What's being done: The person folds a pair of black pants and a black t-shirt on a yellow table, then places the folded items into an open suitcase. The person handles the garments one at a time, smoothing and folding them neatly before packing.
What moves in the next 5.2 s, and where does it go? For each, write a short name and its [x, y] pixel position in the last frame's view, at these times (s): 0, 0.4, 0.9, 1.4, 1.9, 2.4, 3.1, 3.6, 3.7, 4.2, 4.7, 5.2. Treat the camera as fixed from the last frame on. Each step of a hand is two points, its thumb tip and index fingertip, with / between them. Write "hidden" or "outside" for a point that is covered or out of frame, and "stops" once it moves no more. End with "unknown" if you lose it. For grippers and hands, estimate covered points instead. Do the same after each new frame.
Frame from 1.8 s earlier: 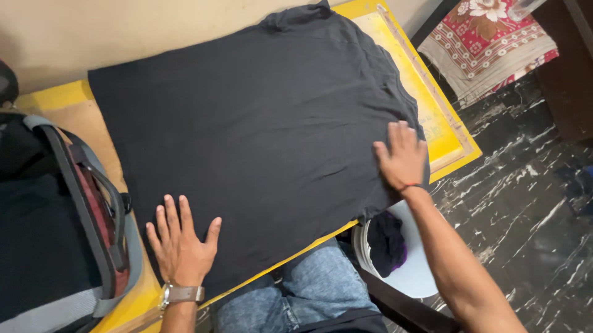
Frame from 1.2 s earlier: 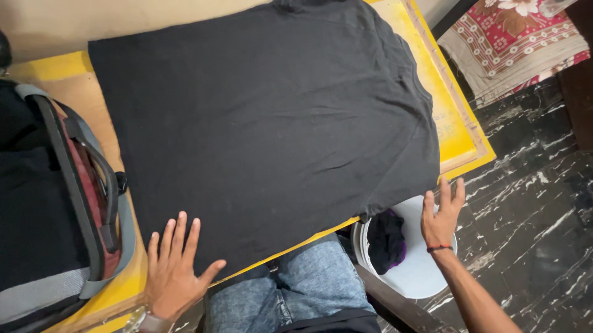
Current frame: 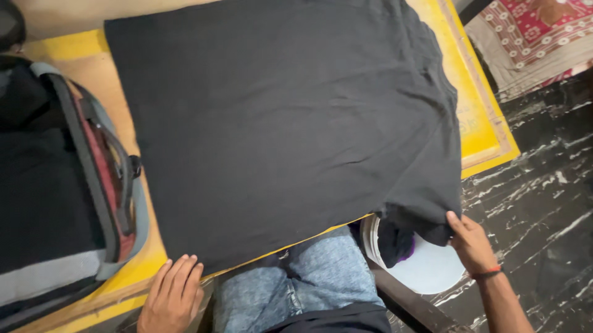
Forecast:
black t-shirt: [283, 116] [291, 113] [294, 109] [282, 107] [273, 78] [280, 78] [297, 130] [291, 136] [289, 133] [290, 135] [287, 130] [287, 129]
left hand: [195, 282]/[197, 264] [194, 273]/[192, 257] [191, 268]/[186, 262] [170, 268]/[162, 249] [171, 154]/[148, 128] [176, 201]/[170, 186] [182, 275]/[179, 248] [202, 185]/[187, 164] [202, 184]/[188, 164] [203, 182]/[189, 164] [200, 180]/[187, 161] [209, 167]/[195, 149]
right hand: [449, 214]/[436, 216] [466, 203]/[451, 199] [462, 205]/[449, 207] [491, 183]/[475, 172] [447, 71]/[445, 73] [445, 109]/[464, 106] [460, 157]/[478, 150] [391, 106]/[402, 74] [394, 92]/[400, 81] [416, 87]/[432, 74] [462, 155]/[470, 148] [472, 144]/[472, 142]

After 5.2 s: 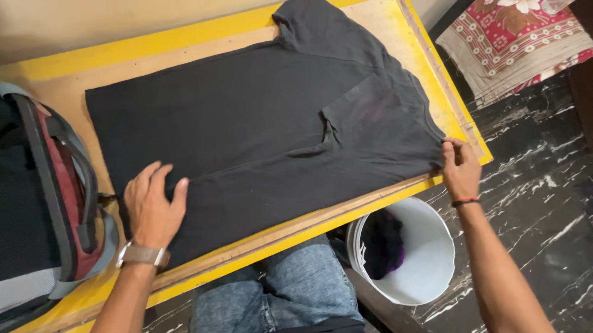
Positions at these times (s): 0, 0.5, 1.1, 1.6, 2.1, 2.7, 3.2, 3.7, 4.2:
black t-shirt: [267, 141] [267, 147] [265, 140] [260, 146] [262, 154] [265, 152] [259, 154] [282, 156] [269, 153]
left hand: [185, 181]/[171, 165] [352, 88]/[351, 79] [388, 88]/[389, 81] [362, 207]/[370, 199] [341, 178]/[329, 155] [264, 116]/[261, 115] [136, 110]/[118, 95] [131, 107]/[106, 89] [113, 110]/[106, 101]
right hand: [444, 145]/[445, 142] [435, 156]/[442, 151] [441, 155]/[446, 153] [458, 156]/[448, 159] [461, 161]/[445, 159] [440, 167]/[438, 164] [357, 41]/[362, 50] [321, 24]/[335, 13] [356, 31]/[355, 19]

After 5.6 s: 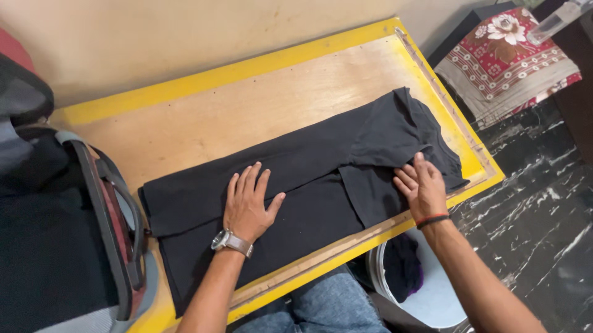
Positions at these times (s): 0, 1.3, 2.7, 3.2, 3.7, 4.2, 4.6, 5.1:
black t-shirt: [306, 190] [298, 192] [293, 190] stops
right hand: [425, 155]/[418, 158] [408, 82]/[408, 78] [349, 166]/[344, 148] [364, 146]/[369, 139] [397, 128]/[393, 124] [365, 148]/[377, 124] [362, 161]/[365, 145] [380, 122]/[386, 125]

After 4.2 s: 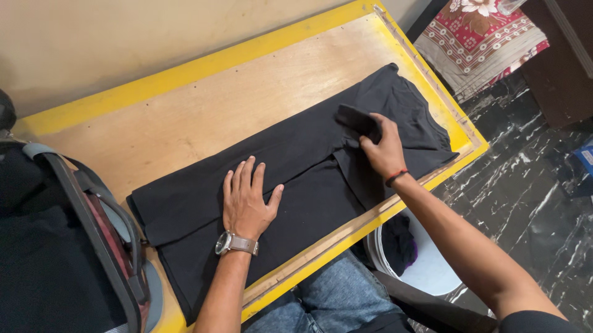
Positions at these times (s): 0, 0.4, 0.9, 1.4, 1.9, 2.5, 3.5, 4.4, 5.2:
right hand: [363, 135]/[373, 110] [362, 148]/[364, 133] [376, 108]/[380, 110] [341, 139]/[353, 123] [351, 115]/[353, 110] [317, 147]/[322, 129] [384, 143]/[393, 147] [346, 137]/[343, 123] [357, 99]/[378, 79]

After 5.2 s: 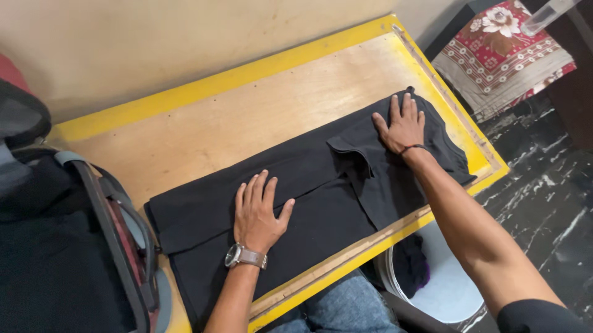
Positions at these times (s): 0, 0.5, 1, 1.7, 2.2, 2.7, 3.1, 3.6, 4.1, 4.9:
black t-shirt: [311, 194] [310, 191] [317, 191] [321, 192] [319, 191] [320, 193] [316, 191] [329, 190] [323, 198] [323, 203]
left hand: [291, 201]/[273, 179] [289, 200]/[271, 177] [339, 165]/[350, 141] [341, 152]/[342, 129] [341, 140]/[339, 128] [373, 156]/[351, 128] [373, 161]/[352, 129] [271, 254]/[239, 226] [214, 299]/[178, 300] [218, 300]/[211, 295]
right hand: [372, 115]/[394, 95] [353, 169]/[369, 156] [369, 168]/[370, 157] [358, 177]/[371, 188] [356, 180]/[370, 191] [386, 165]/[378, 163] [376, 155]/[377, 133] [377, 155]/[376, 132] [347, 155]/[345, 147] [195, 220]/[196, 217]

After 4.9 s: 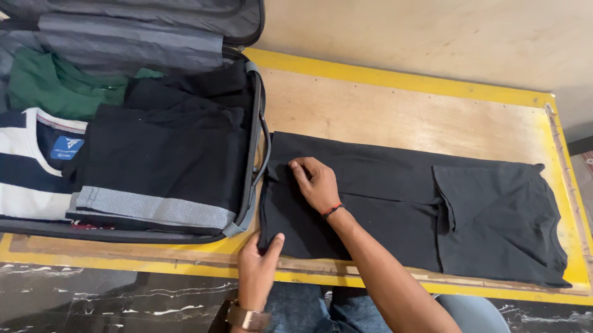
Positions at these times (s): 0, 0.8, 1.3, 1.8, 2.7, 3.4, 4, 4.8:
black t-shirt: [410, 211] [440, 206] [443, 209] [442, 207] [424, 211] [411, 209] [462, 210] [458, 212]
left hand: [282, 234]/[275, 229] [338, 251]/[335, 234] [360, 255]/[351, 241] [348, 222]/[335, 191] [308, 208]/[291, 201] [300, 233]/[285, 223] [443, 266]/[453, 241] [441, 210]/[440, 177]
right hand: [295, 165]/[295, 164] [336, 157]/[332, 162] [357, 168]/[372, 149] [328, 164]/[340, 140] [317, 155]/[332, 134] [290, 156]/[303, 134] [441, 156]/[429, 143] [446, 184]/[447, 170]

